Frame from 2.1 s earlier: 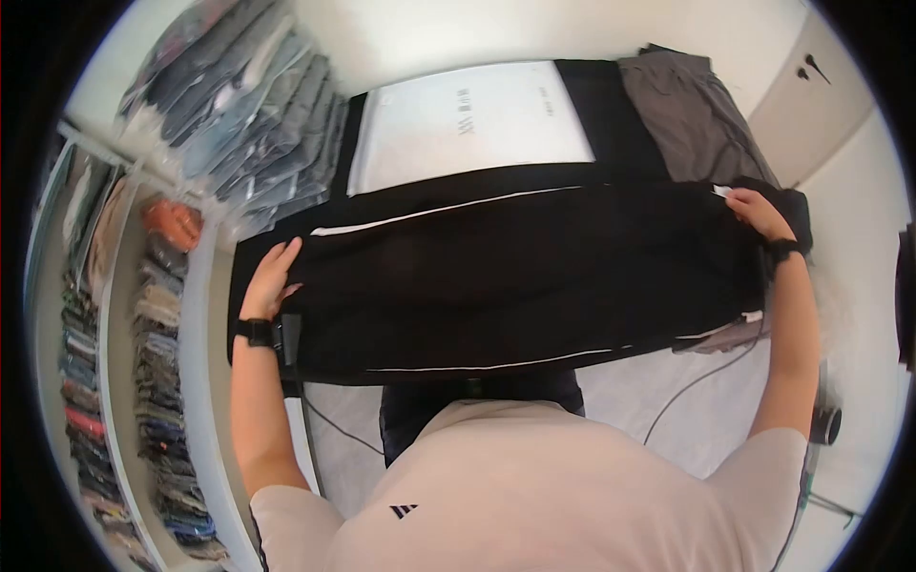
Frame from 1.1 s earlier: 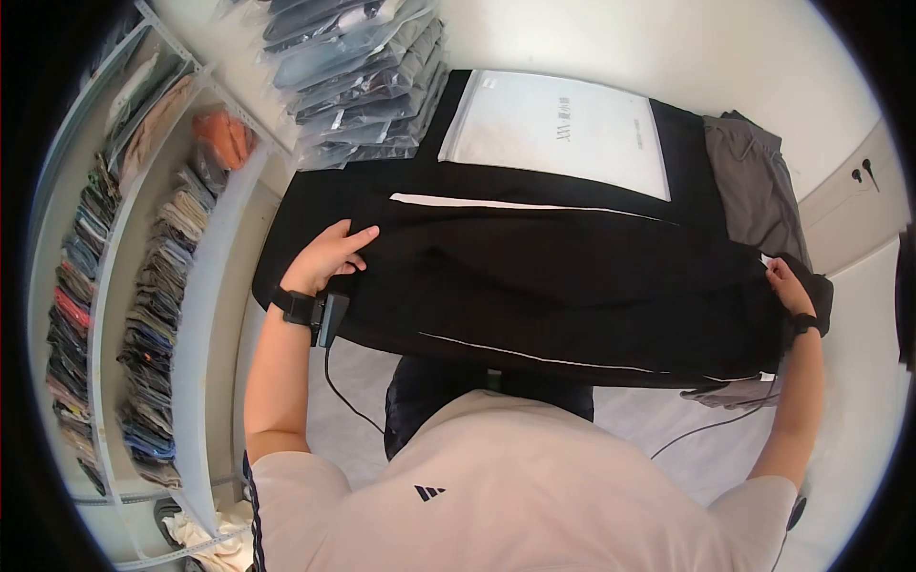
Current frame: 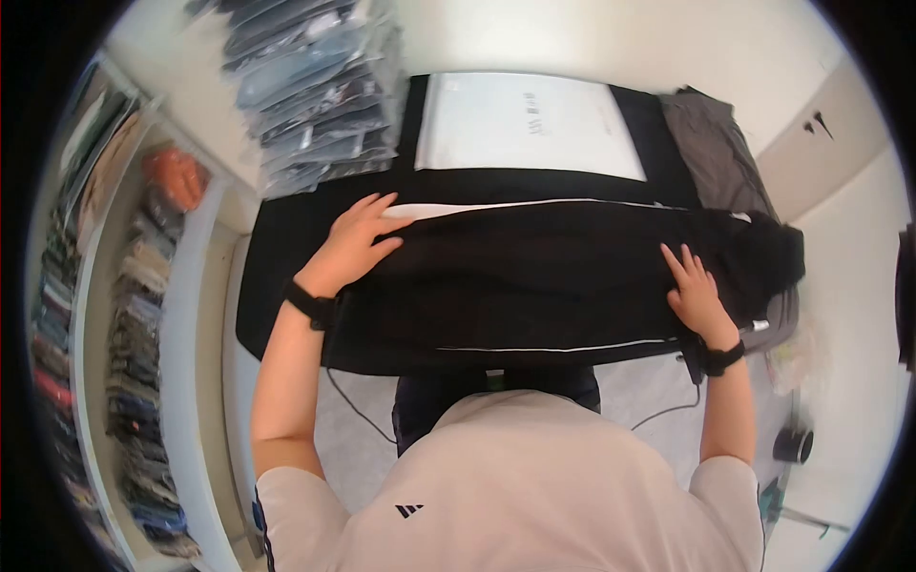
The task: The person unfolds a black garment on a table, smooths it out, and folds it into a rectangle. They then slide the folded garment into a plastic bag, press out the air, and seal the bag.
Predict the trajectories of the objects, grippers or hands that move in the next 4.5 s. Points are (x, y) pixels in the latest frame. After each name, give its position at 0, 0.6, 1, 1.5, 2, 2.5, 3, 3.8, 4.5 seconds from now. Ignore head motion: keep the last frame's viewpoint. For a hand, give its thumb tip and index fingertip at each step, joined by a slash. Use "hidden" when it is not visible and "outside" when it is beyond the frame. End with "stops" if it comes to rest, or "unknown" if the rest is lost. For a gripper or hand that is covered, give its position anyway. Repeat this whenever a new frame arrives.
black garment with white stripes: (551, 279) (598, 271) (598, 271) (608, 263) (610, 263) (628, 272) (616, 274) (640, 272) (626, 273)
left hand: (399, 241)/(409, 216) (442, 291)/(445, 243) (440, 293)/(446, 243) unknown
right hand: (677, 295)/(665, 247) (679, 296)/(684, 257) (733, 292)/(744, 269) (795, 248)/(798, 248) (807, 249)/(810, 252) (743, 341)/(740, 323) (743, 265)/(738, 238) (735, 261)/(718, 230) (768, 234)/(762, 196)

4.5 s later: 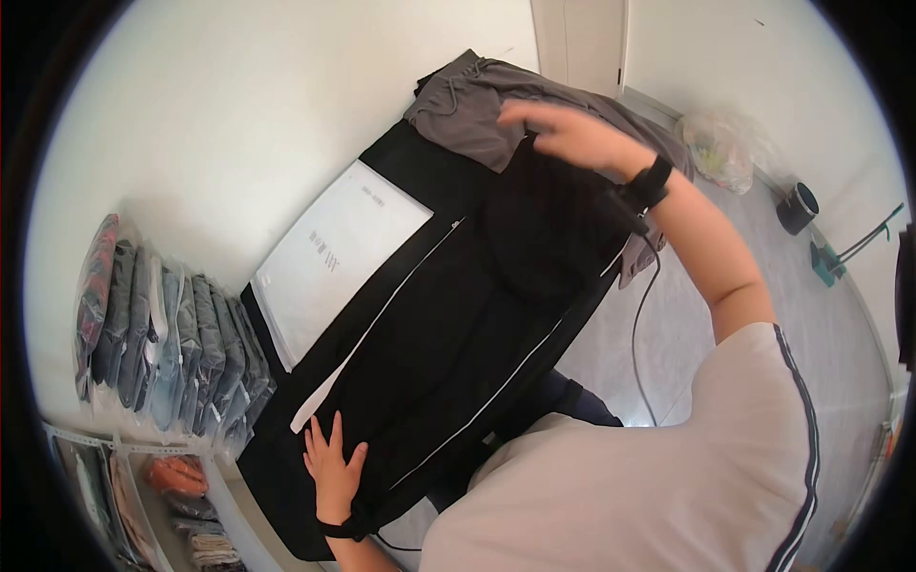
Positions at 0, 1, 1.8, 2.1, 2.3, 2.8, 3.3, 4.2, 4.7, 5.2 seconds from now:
black garment with white stripes: (465, 315) (465, 315) (418, 372) (417, 373) (389, 398) (401, 398) (391, 413) (456, 340) (463, 340) (464, 334)
right hand: (545, 149)/(502, 130) (518, 298)/(501, 257) unknown

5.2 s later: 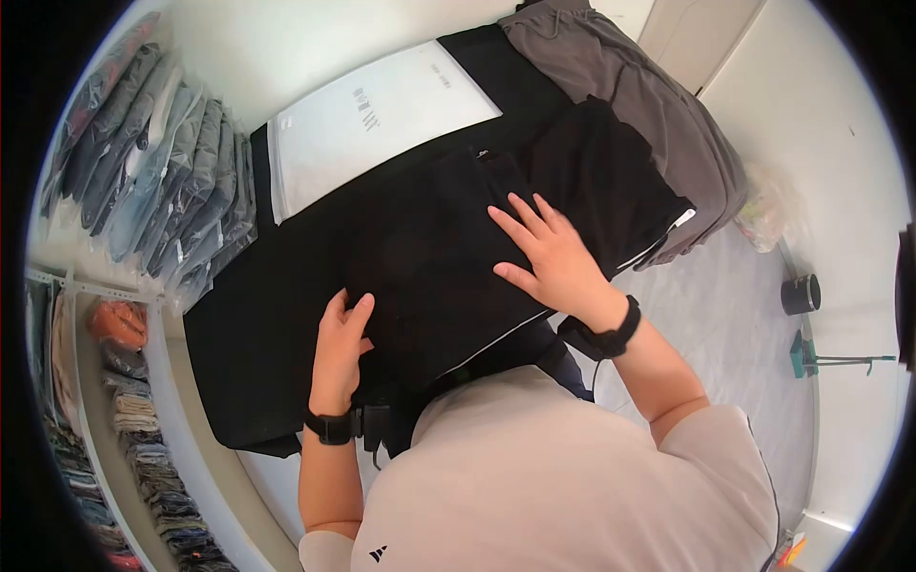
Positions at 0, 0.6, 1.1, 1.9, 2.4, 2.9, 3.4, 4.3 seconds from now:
black garment with white stripes: (494, 243) (477, 266) (564, 206) (560, 223) (552, 210) (553, 216) (540, 229) (528, 260)
left hand: (366, 299)/(356, 290) (351, 272)/(357, 224) (588, 278)/(591, 218) unknown
right hand: (509, 259)/(499, 209) (461, 300)/(460, 245) (584, 250)/(550, 239) (652, 236)/(668, 238) (652, 224)/(666, 209) (582, 240)/(582, 195) (599, 299)/(597, 254) (609, 290)/(583, 275)

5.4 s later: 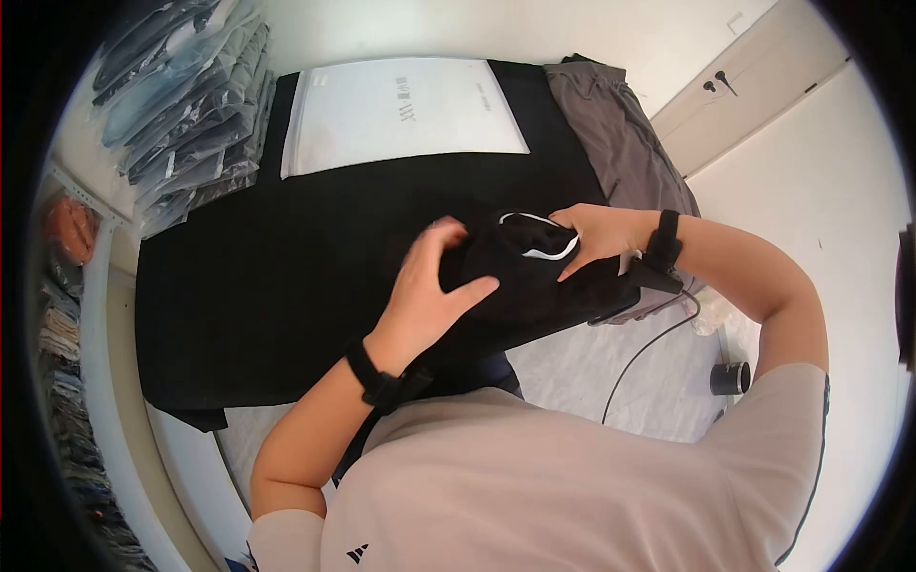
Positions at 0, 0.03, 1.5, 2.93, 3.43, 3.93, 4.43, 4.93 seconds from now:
black garment with white stripes: (522, 265) (525, 265) (605, 284) (644, 292) (681, 305) (684, 306) (666, 297) (518, 316)
clear plastic zip bag: hidden hidden hidden (501, 184) (465, 204) (465, 205) (474, 214) (504, 198)
left hand: (492, 289)/(462, 243) (480, 293)/(437, 232) (304, 161)/(307, 148) (448, 207)/(452, 181) (415, 302)/(418, 293) (411, 286)/(416, 285) (401, 268)/(455, 236) (420, 254)/(499, 187)
right hand: (563, 281)/(550, 249) (564, 282)/(552, 251) (618, 300)/(588, 278) (665, 322)/(637, 295) (699, 335)/(667, 304) (696, 336)/(667, 307) (654, 343)/(669, 302) (566, 371)/(569, 322)

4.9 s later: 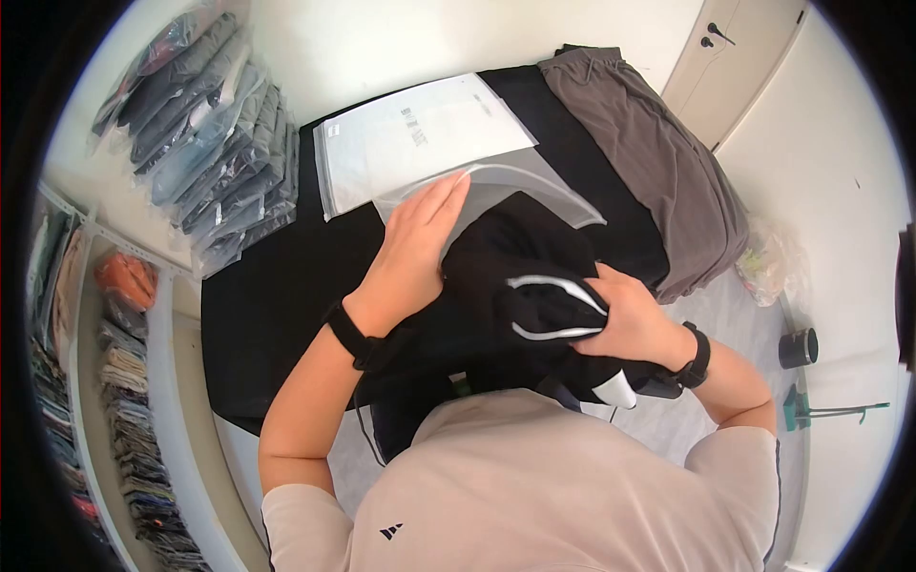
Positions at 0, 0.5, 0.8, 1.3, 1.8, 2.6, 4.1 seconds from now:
black garment with white stripes: (522, 293) (544, 249) (541, 168) (564, 130) (533, 177) (473, 201) (475, 192)
clear plastic zip bag: (479, 189) (493, 164) (536, 134) (579, 102) (537, 166) (472, 203) (472, 196)
left hand: (422, 249)/(469, 180) (504, 242)/(574, 193) (548, 265)/(630, 233) (505, 233)/(532, 201) (482, 292)/(452, 245) (440, 326)/(432, 297) (448, 317)/(458, 262)
right hand: (577, 340)/(573, 293) (551, 251)/(547, 237) (555, 190)/(549, 195) (590, 155)/(575, 142) (532, 172)/(551, 157) (421, 269)/(416, 205) (437, 257)/(403, 220)

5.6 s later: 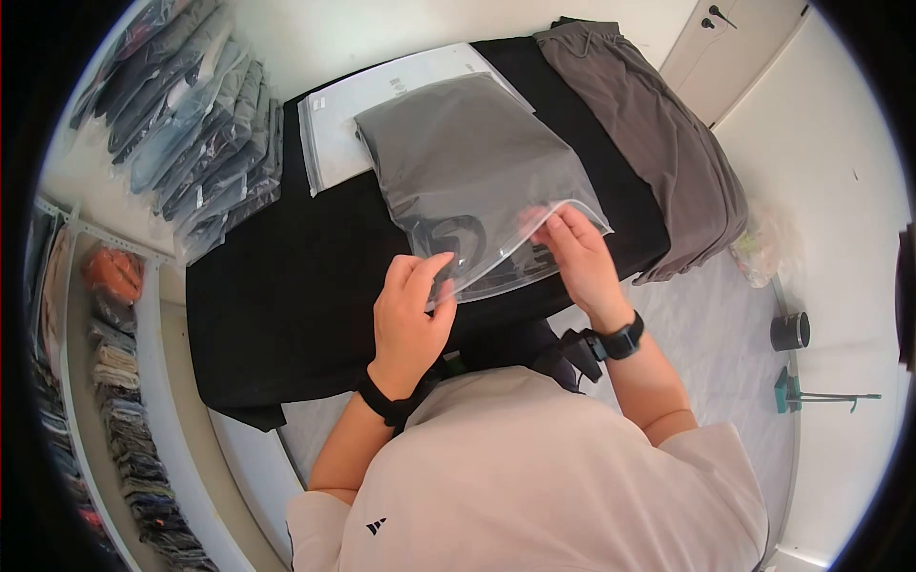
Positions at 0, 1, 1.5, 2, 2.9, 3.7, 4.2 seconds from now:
black garment with white stripes: (472, 172) (460, 162) (459, 223) (459, 220) (452, 188) (434, 138) (427, 164)
clear plastic zip bag: (475, 183) (463, 177) (462, 236) (463, 233) (457, 206) (424, 91) (432, 148)
left hand: (445, 287)/(450, 261) (324, 260)/(333, 217) (379, 371)/(378, 356) (383, 336)/(392, 289) (354, 273)/(375, 264) (220, 17)/(268, 33) (274, 189)/(328, 208)
right hand: (541, 228)/(530, 220) (623, 170)/(601, 150) (591, 307)/(583, 284) (582, 283)/(591, 231) (578, 227)/(558, 228) outside (604, 123)/(577, 148)

